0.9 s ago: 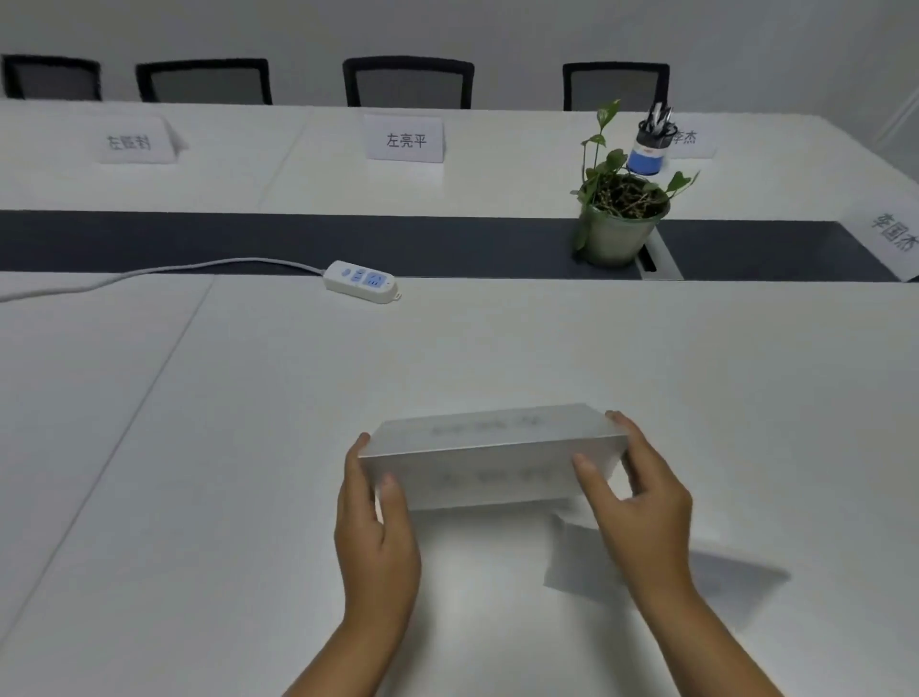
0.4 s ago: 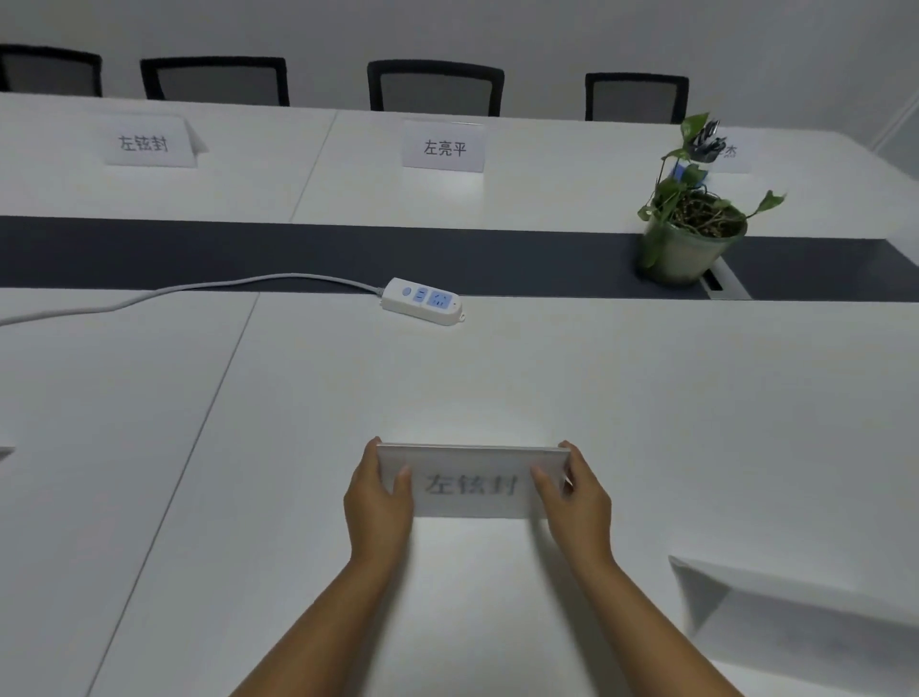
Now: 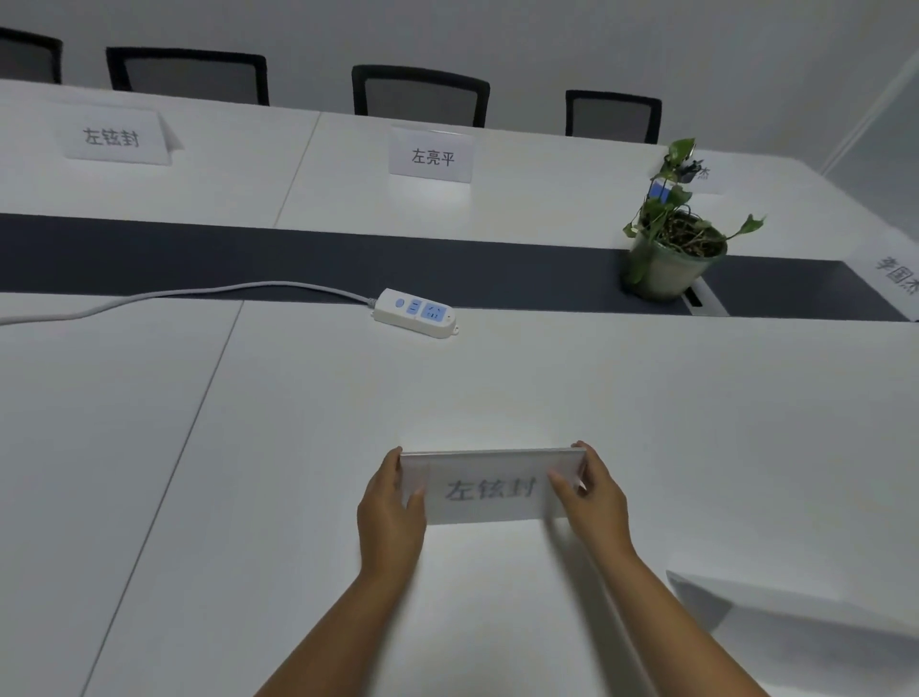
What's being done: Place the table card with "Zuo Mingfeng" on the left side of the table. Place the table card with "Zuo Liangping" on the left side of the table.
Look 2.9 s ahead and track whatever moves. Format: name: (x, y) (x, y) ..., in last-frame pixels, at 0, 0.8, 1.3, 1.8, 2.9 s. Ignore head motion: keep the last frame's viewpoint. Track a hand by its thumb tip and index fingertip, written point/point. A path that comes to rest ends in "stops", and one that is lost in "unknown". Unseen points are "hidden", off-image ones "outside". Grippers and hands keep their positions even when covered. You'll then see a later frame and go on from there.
white table card printed 左铉封: (491, 486) (471, 474) (471, 474) (471, 474) hidden
white table card printed 左亮平: (804, 637) (804, 637) (736, 628) (858, 518) (848, 468)
left hand: (416, 489)/(400, 446) (476, 549)/(425, 493) (782, 643)/(702, 569) (882, 512)/(856, 479) (882, 458)/(869, 429)
right hand: (550, 473)/(568, 443) (637, 507)/(657, 461) (882, 623)/(901, 591) outside outside

